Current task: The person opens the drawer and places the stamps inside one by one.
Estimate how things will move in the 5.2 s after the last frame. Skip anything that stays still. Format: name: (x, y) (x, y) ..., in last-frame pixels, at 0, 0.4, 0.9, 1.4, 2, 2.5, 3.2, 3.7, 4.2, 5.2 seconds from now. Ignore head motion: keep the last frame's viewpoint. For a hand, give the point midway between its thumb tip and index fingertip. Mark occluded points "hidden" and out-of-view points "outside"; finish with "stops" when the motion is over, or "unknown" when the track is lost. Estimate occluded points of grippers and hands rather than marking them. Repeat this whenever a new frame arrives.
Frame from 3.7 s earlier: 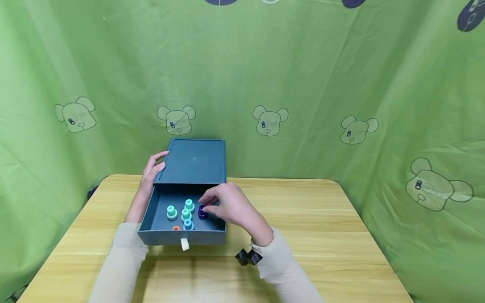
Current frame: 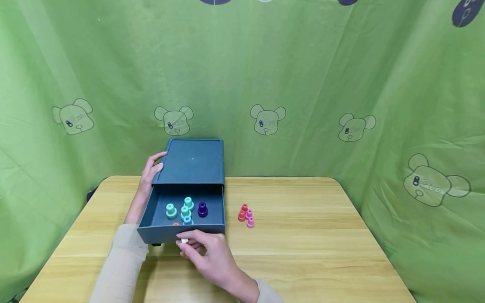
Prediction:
blue drawer with white pull tab: (183, 217) (183, 215) (185, 210) (186, 206) (187, 202) (188, 197) (188, 193) stops
right hand: (191, 240) (191, 236) (192, 228) (194, 220) (195, 211) (196, 204) (198, 197) (198, 196) (198, 197) (207, 208)

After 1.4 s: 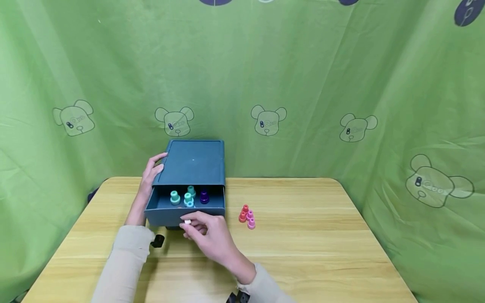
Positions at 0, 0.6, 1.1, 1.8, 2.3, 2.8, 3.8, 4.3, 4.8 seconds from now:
blue drawer with white pull tab: (186, 207) (187, 203) (188, 198) (189, 194) stops
right hand: (194, 221) (195, 212) (197, 205) (198, 198) (198, 197) (198, 198) (207, 209) (204, 213) (203, 213)

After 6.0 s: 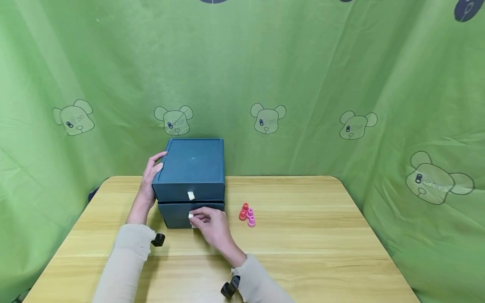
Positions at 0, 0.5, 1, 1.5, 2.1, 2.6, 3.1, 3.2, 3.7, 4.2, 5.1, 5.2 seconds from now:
blue drawer with white pull tab: (189, 211) (190, 214) (190, 215) (189, 218) (189, 224) (188, 228) (187, 232) stops
right hand: (202, 214) (202, 219) (202, 224) (200, 231) (199, 244) (197, 253) (195, 260) (196, 262) (196, 263) (195, 265) (239, 211) (243, 206)

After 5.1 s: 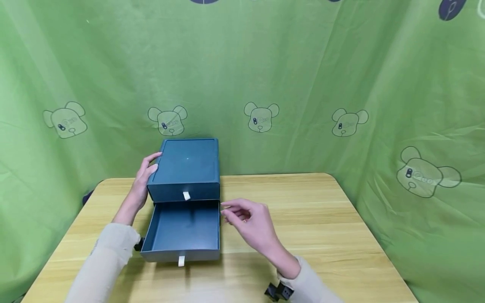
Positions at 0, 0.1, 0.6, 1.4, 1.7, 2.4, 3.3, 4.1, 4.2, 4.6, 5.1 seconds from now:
pink stamp: (247, 220) (247, 220) (247, 220) (247, 220) (247, 220) (247, 215) (244, 204) (229, 204) (226, 204) (211, 207) (194, 211)
right hand: (234, 209) (238, 204) (254, 198) (258, 214) (257, 216) (261, 211) (260, 201) (246, 202) (243, 202) (228, 204) (210, 209)

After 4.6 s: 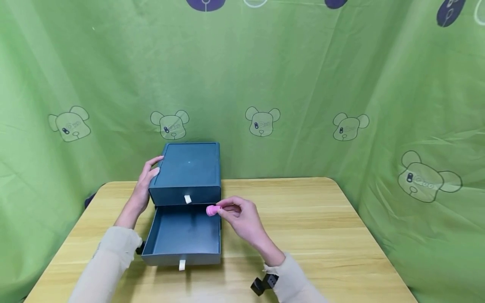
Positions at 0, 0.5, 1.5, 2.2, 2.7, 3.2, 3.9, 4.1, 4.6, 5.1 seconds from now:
pink stamp: (212, 210) (195, 214) (175, 223) (176, 230) (178, 233) (172, 236) stops
right hand: (229, 207) (211, 212) (190, 220) (190, 226) (190, 229) (190, 229) (190, 226) (193, 223) (219, 210) (244, 197)

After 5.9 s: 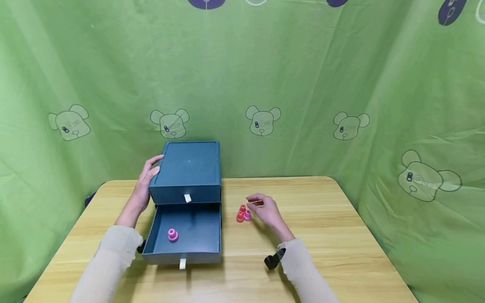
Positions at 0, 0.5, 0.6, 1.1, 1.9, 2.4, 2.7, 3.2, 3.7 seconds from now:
pink stamp: (247, 215) (247, 215) (247, 215) (247, 214) (249, 210) (249, 206) (249, 205) (247, 204) (243, 204)

